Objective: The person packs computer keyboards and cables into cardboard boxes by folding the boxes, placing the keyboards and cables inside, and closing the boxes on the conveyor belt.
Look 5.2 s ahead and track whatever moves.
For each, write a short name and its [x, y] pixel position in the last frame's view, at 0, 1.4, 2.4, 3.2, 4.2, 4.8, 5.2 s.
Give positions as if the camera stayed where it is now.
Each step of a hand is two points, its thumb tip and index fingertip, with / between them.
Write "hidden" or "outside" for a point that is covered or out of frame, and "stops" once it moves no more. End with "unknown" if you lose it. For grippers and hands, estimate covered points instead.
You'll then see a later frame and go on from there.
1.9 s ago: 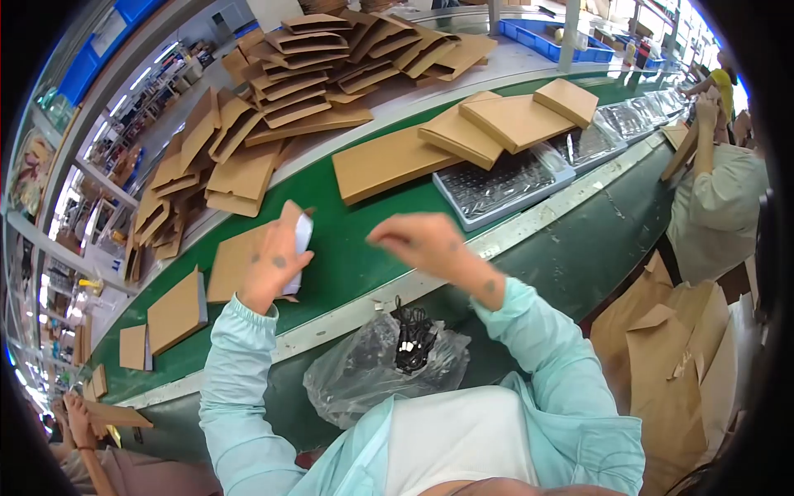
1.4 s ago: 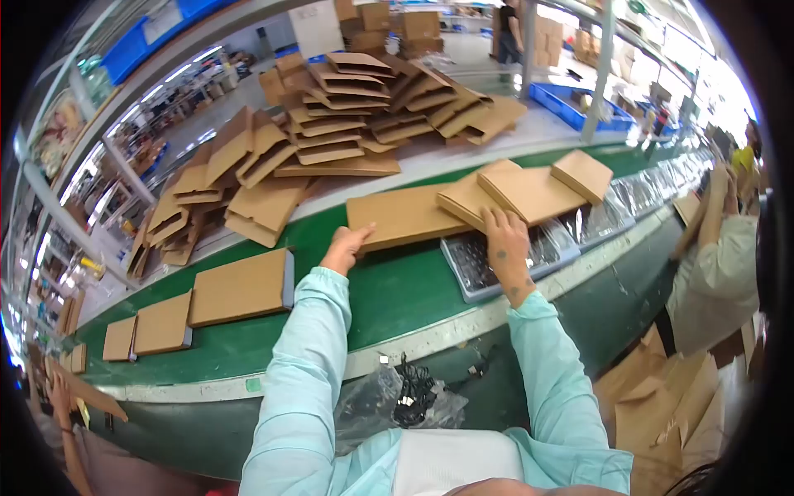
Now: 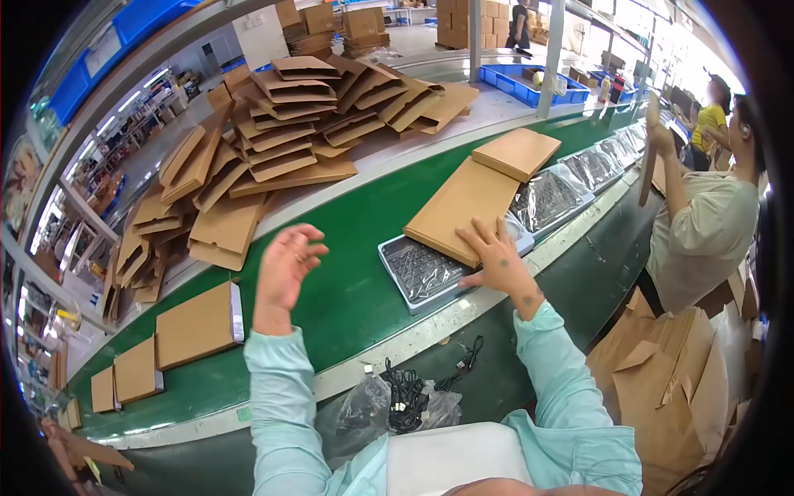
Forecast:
brown cardboard box: [463, 211] [250, 377] [294, 311] [322, 317] [268, 314] [262, 305] [195, 331]
plastic-wrapped keyboard in tray: [437, 265] [427, 267] [424, 271] [390, 302] [296, 282] [311, 289] [269, 310]
left hand: [301, 234]/[310, 230] [264, 336]/[248, 336] [355, 268]/[359, 277] [383, 255]/[375, 260] [301, 276]/[293, 242] [314, 293]/[307, 253] [380, 216]/[354, 210]
right hand: [470, 282]/[465, 231] [453, 293]/[453, 286] [436, 301]/[440, 294] [409, 296]/[401, 271] [351, 297]/[357, 280] [376, 307]/[364, 284] [496, 243]/[493, 235]

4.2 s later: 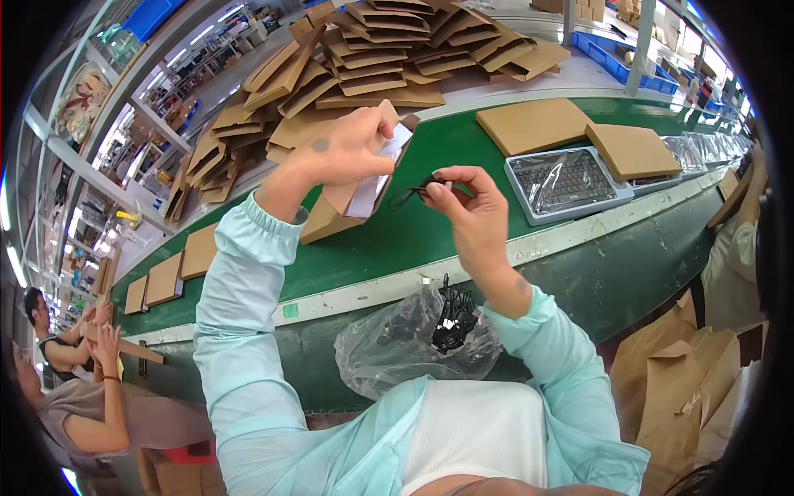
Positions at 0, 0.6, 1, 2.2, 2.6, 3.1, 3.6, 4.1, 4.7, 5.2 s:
brown cardboard box: [347, 192] [338, 197] [213, 245] stops
brown cardboard box: [533, 125] [533, 125] [533, 125] [446, 201] [405, 220] [391, 211] [413, 211] [475, 192] [466, 151] [322, 163]
plastic-wrapped keyboard in tray: [378, 174] [388, 192] [340, 213] hidden hidden hidden hidden hidden hidden hidden
plastic-wrapped keyboard in tray: [567, 182] [567, 182] [567, 182] [567, 182] [544, 202] [528, 196] [528, 195] [558, 187] [473, 113] [340, 99]
coiled black cable: hidden hidden hidden hidden [503, 309] [503, 309] [503, 309] [503, 309] [503, 309] [487, 169]
left hand: [386, 164]/[383, 135] [391, 194]/[391, 156] [464, 143]/[439, 135] [454, 180]/[425, 196] [446, 166]/[434, 182] [438, 211]/[434, 219] [462, 203]/[459, 216] [535, 181]/[527, 189] [433, 90]/[442, 95] [342, 118]/[323, 94]
right hand: [433, 188]/[440, 174] [451, 212]/[442, 190] [572, 189]/[569, 182] [459, 235]/[475, 214] [523, 235]/[523, 219] [547, 227]/[548, 219] [536, 224]/[538, 219] [584, 202]/[589, 200] [523, 286]/[506, 258] [494, 180]/[493, 155]

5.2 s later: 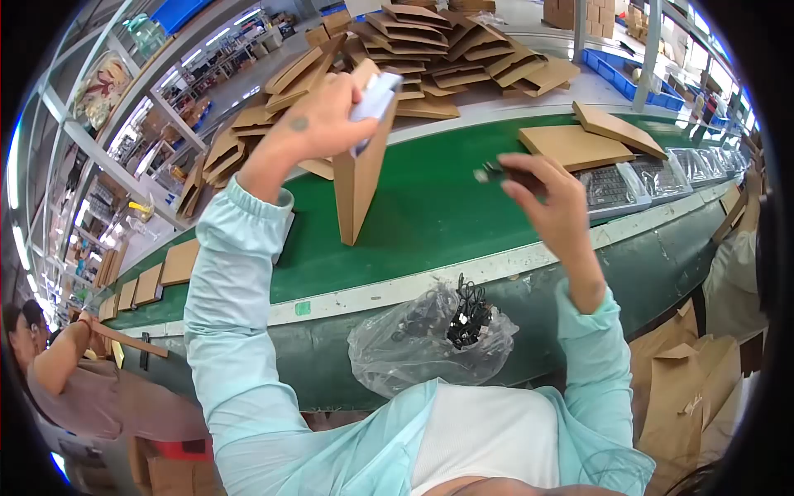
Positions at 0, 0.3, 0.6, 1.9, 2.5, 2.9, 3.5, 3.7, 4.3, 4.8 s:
brown cardboard box: [362, 155] [387, 179] [390, 183] [325, 208] [337, 196] stops
brown cardboard box: [573, 145] [573, 145] [573, 145] [552, 151] [537, 86] [499, 147] [444, 187] [419, 174] [411, 182] [417, 198]
plastic-wrapped keyboard in tray: [375, 102] [429, 132] [441, 140] [387, 202] [428, 173] stops
plastic-wrapped keyboard in tray: [608, 188] [608, 188] [608, 188] [608, 188] [608, 188] [608, 188] [551, 203] [550, 205] [538, 206] [541, 202]
coiled black cable: [502, 174] [434, 163] [417, 196] hidden hidden hidden hidden hidden hidden hidden
left hand: [372, 121]/[354, 97] [413, 140]/[403, 127] [424, 156]/[412, 140] [377, 208]/[374, 204] [444, 197]/[476, 161] [395, 208]/[424, 203] [485, 186]/[464, 187] [478, 177]/[468, 187] [466, 192]/[453, 208] [484, 199]/[476, 217]
right hand: [508, 184]/[509, 161] [444, 170]/[444, 150] [430, 208]/[424, 192] [533, 187]/[545, 144] [607, 90]/[612, 75] [631, 108]/[608, 105] [561, 235]/[563, 226] [561, 238]/[564, 229] [552, 238]/[554, 230] [540, 230]/[544, 223]

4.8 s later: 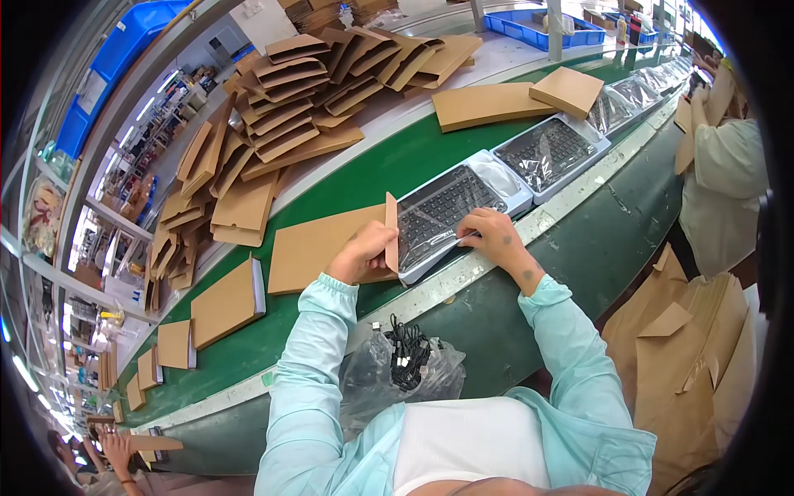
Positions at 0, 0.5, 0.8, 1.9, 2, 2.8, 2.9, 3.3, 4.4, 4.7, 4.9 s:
brown cardboard box: [329, 249] [317, 262] [329, 273] [237, 305] [227, 314] [202, 306] [202, 316] [196, 346] [183, 352] [196, 332] [227, 321]
plastic-wrapped keyboard in tray: [457, 211] [442, 216] [442, 216] [260, 296] [223, 325] [169, 290] [180, 303] [178, 338] [174, 343] [186, 331] [223, 334]
coiled black cable: hidden hidden hidden hidden hidden [378, 253] [326, 251] [229, 311] [225, 319] hidden hidden
left hand: [396, 227]/[393, 249] [377, 236]/[377, 257] [397, 233]/[396, 258] [283, 243]/[305, 233] [253, 264]/[274, 228] [202, 236]/[199, 202] [226, 249]/[211, 220] [231, 269]/[217, 241] [235, 274]/[219, 247] [218, 278]/[222, 259] [230, 302]/[251, 291]
right hand: [463, 242]/[465, 233] [451, 247]/[454, 238] [440, 262]/[439, 253] [368, 284]/[352, 251] [384, 305]/[357, 282] [394, 250]/[385, 239] [352, 249]/[342, 239] [257, 306]/[240, 309] [246, 316]/[225, 312] [252, 344]/[204, 328] [288, 279]/[270, 242]

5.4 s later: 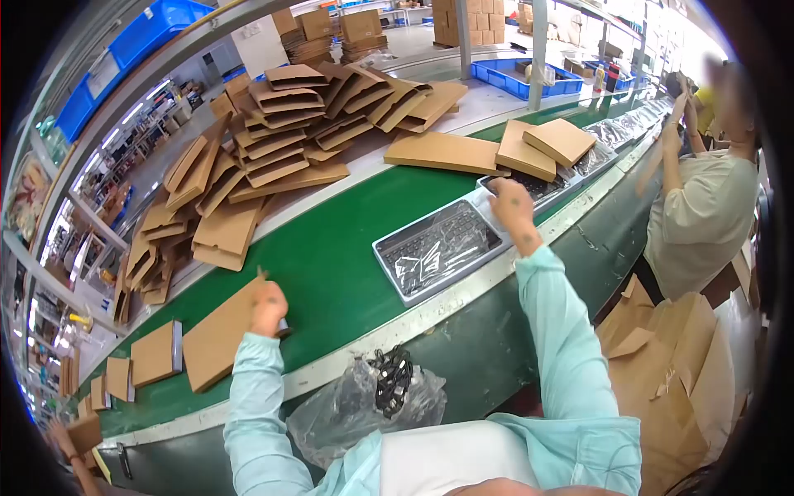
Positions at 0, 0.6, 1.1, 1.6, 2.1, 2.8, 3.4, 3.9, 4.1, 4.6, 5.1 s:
brown cardboard box: [223, 335] [206, 344] stops
brown cardboard box: [444, 153] [431, 159] [280, 270] [276, 295] [319, 281] [308, 292] [340, 276] [314, 249] [255, 255] [252, 262] [249, 268]
plastic-wrapped keyboard in tray: [444, 246] [433, 253] [433, 253] [423, 258] [444, 249] [430, 251] [440, 238] [338, 236] [233, 229] [245, 217] [236, 230]
coiled black cable: hidden hidden hidden hidden hidden hidden hidden hidden [393, 356] [443, 317] [412, 270]
left hand: [276, 292]/[274, 291] [376, 297]/[360, 254] [322, 334]/[306, 329] [339, 278]/[337, 297] [387, 267]/[385, 287] [372, 269]/[376, 287] [415, 247]/[414, 264] [314, 220]/[315, 228] [204, 229]/[212, 213] [230, 232]/[212, 230] [215, 233]/[208, 240]
right hand: [492, 196]/[493, 186] [483, 140]/[490, 135] [355, 252]/[348, 268] [445, 288]/[444, 280] [451, 276]/[452, 267] [437, 278]/[438, 270] [482, 232]/[483, 234] [414, 323]/[399, 309] [400, 354]/[393, 348] [446, 301]/[444, 297] [429, 267]/[425, 261]

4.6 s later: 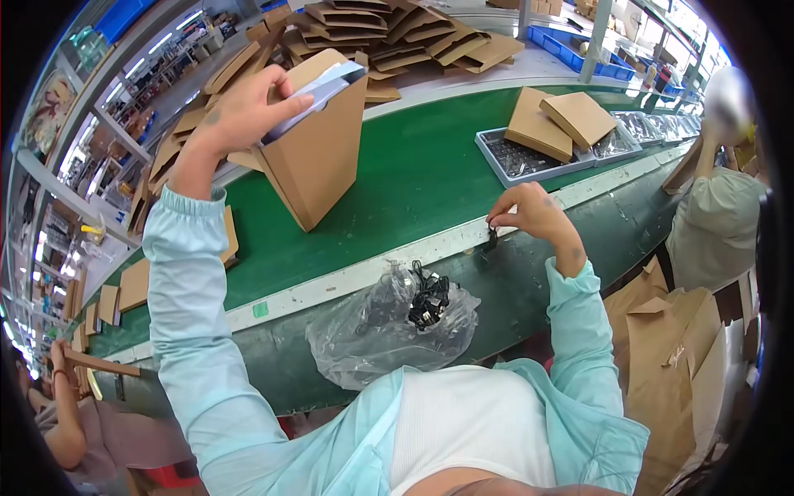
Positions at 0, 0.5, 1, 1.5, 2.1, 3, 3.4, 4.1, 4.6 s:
brown cardboard box: [310, 146] [302, 153] [290, 168] [280, 177] [270, 186] [322, 215] [263, 207] [242, 205] [242, 205]
brown cardboard box: [536, 125] [536, 125] [536, 125] [536, 125] [536, 125] [536, 125] [536, 125] [449, 113] [592, 32]
plastic-wrapped keyboard in tray: [316, 97] [299, 109] [312, 128] [311, 134] [306, 126] [394, 215] [323, 175] [290, 192] [290, 192]
coiled black cable: [491, 234] [472, 180] [314, 168] [303, 174] [295, 189] hidden hidden hidden hidden
left hand: [306, 100]/[282, 100] [286, 101]/[272, 112] [310, 117]/[284, 130] [315, 127]/[287, 138] [309, 135]/[285, 147] [368, 218]/[371, 217] [339, 188]/[325, 172] [401, 199]/[392, 187] [352, 173]/[362, 127]
right hand: [496, 219]/[495, 215] [489, 180]/[485, 174] [346, 171]/[335, 157] [327, 171]/[321, 164] [314, 187]/[293, 169] [442, 203]/[438, 182] [519, 208]/[515, 202] [493, 163]/[478, 144] [593, 127]/[603, 114]

